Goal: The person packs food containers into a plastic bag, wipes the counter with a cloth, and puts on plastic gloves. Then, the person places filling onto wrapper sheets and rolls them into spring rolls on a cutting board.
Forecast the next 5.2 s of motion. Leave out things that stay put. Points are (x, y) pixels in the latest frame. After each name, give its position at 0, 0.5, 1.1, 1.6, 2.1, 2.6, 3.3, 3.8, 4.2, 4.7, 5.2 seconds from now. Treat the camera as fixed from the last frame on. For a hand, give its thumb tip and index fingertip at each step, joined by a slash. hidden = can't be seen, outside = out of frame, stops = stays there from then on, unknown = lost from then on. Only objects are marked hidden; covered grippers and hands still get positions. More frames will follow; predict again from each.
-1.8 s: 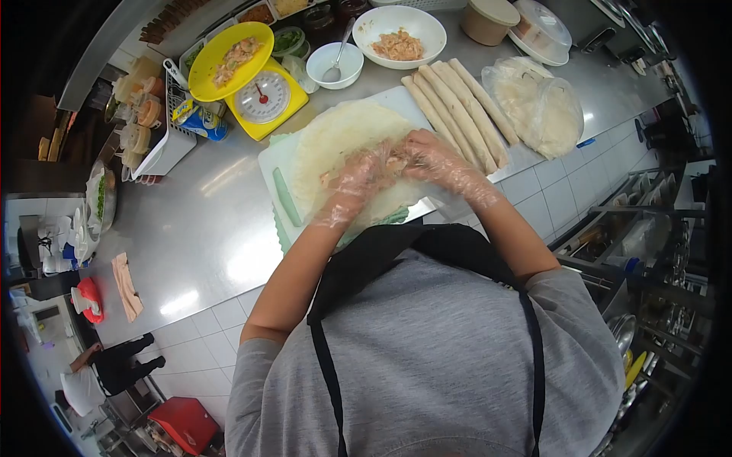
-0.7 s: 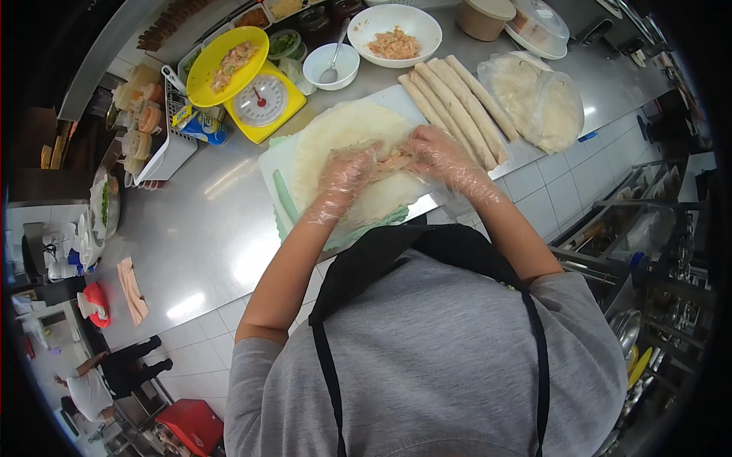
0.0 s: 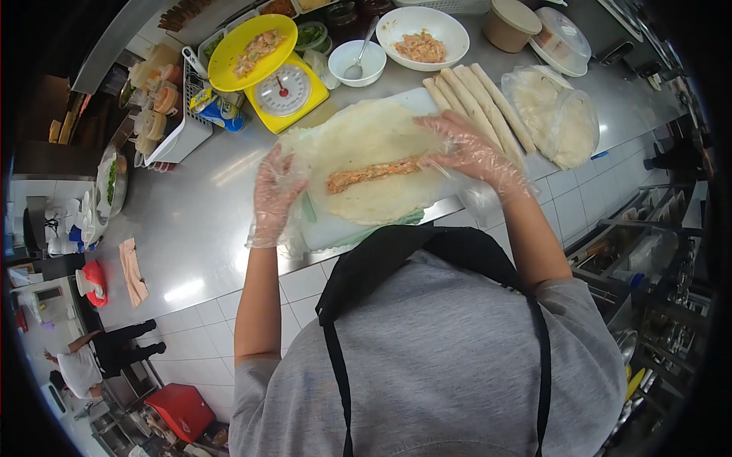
left hand: (309, 181)/(283, 145) (331, 194)/(318, 157) (325, 187)/(291, 135) (189, 132)/(206, 76) (203, 92)/(208, 65) (387, 133)/(381, 126) (349, 190)/(345, 179) (354, 191)/(353, 160) (360, 186)/(361, 157) (385, 183)/(386, 156) (405, 181)/(398, 138)
right hand: (425, 162)/(419, 130) (361, 187)/(361, 176) (353, 177)/(346, 144) (283, 168)/(287, 166) (304, 120)/(303, 85) (332, 21)/outside (375, 181)/(374, 170) (376, 188)/(370, 160) (409, 178)/(402, 147) (405, 178)/(401, 163) (426, 174)/(420, 152)

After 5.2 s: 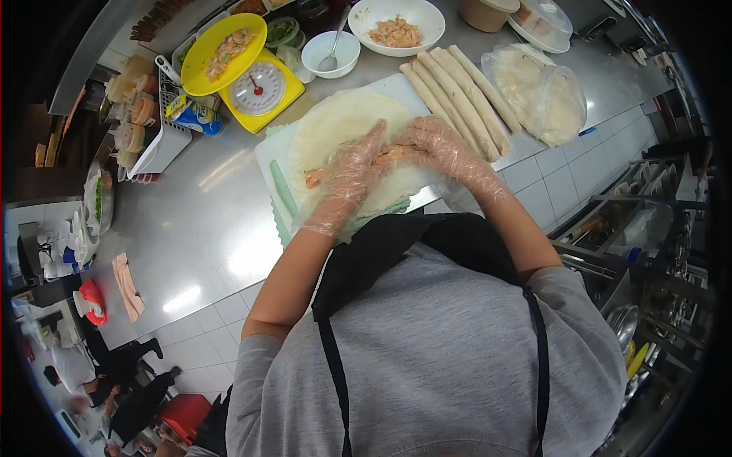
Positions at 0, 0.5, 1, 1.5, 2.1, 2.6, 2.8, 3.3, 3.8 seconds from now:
portion of pink minced filling: (368, 163) (366, 163) (371, 161) (360, 163) (358, 164) (351, 166) (350, 166) (352, 167) (358, 165)
left hand: (388, 170)/(377, 127) (400, 165)/(398, 125) (343, 180)/(339, 143) (318, 187)/(307, 150) (312, 189)/(305, 163) (337, 188)/(328, 158) (330, 175)/(315, 144) (324, 187)/(314, 160) (313, 191)/(302, 160)
right hand: (409, 161)/(401, 139) (424, 151)/(410, 139) (423, 151)/(411, 139) (420, 174)/(399, 136) (416, 170)/(399, 135) (377, 170)/(364, 139) (357, 179)/(345, 154) (355, 179)/(349, 158) (335, 185)/(326, 167)

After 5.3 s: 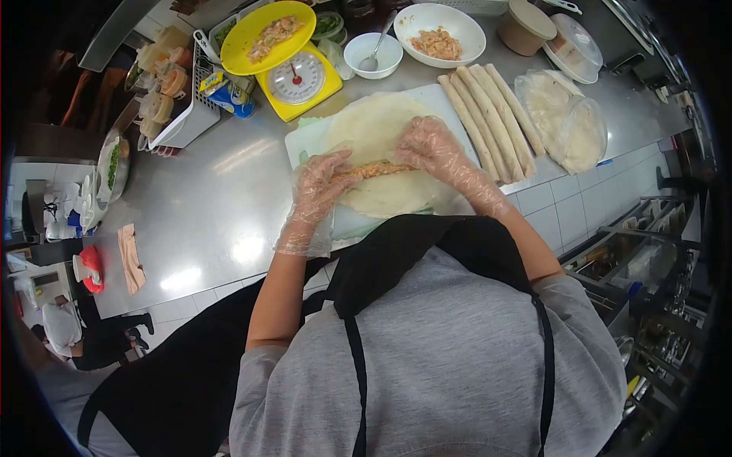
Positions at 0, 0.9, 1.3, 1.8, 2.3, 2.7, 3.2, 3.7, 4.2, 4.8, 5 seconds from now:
round pale spring roll wrapper: (385, 155) (385, 155) (388, 154) (390, 144) (387, 140) stops
left hand: (352, 178)/(347, 152) (372, 189)/(367, 148) (369, 212)/(382, 178) (366, 174)/(358, 138) (356, 164)/(345, 125) (351, 149)/(347, 117) (376, 173)/(375, 139) (352, 182)/(345, 143) (405, 169)/(407, 124) (354, 183)/(338, 139) (353, 184)/(336, 139)
right hand: (400, 159)/(400, 149) (436, 174)/(433, 150) (444, 179)/(437, 148) (428, 168)/(425, 146) (416, 140)/(420, 129) (406, 146)/(406, 117) (384, 174)/(377, 145) (439, 166)/(436, 142) (447, 170)/(440, 144) (361, 179)/(362, 154) (392, 171)/(395, 149)

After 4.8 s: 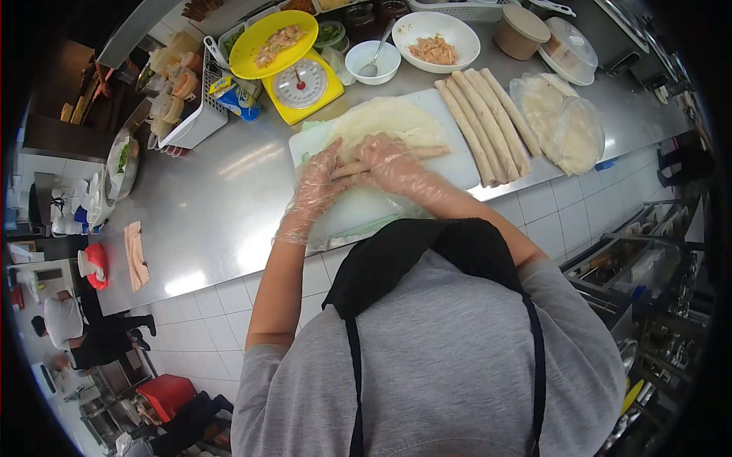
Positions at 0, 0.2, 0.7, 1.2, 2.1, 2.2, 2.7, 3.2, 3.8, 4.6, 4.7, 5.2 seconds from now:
round pale spring roll wrapper: (383, 137) (384, 137) (385, 137) (384, 136) (387, 145) (388, 145) (386, 144) (378, 147) stops
left hand: (353, 183)/(339, 140) (352, 183)/(337, 140) (353, 187)/(338, 142) (399, 172)/(395, 128) (361, 192)/(359, 173) (361, 192)/(358, 174) (370, 186)/(368, 169) (352, 197)/(334, 172) (345, 192)/(318, 167) (335, 179)/(313, 152) (331, 180)/(311, 153) (319, 179)/(297, 153)
right hand: (360, 178)/(361, 155) (389, 171)/(393, 151) (405, 166)/(409, 146) (423, 163)/(425, 146) (422, 173)/(421, 154) (430, 174)/(428, 154) (397, 163)/(404, 150) (360, 80)/(378, 75) (336, 184)/(338, 165) (372, 76)/(366, 68) (371, 82)/(367, 75) (345, 159)/(336, 141)

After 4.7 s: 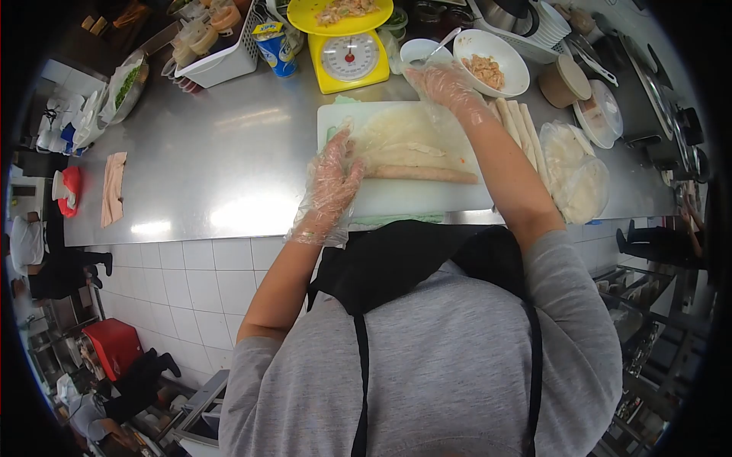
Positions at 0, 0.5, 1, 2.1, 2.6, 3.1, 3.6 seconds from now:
left hand: (359, 163)/(347, 129) (347, 158)/(332, 125) (358, 165)/(357, 137) stops
right hand: (420, 80)/(417, 71) (377, 146)/(372, 125) (417, 139)/(428, 114) (470, 127)/(467, 116) (440, 148)/(442, 123) (484, 166)/(483, 156) (479, 175)/(484, 171)

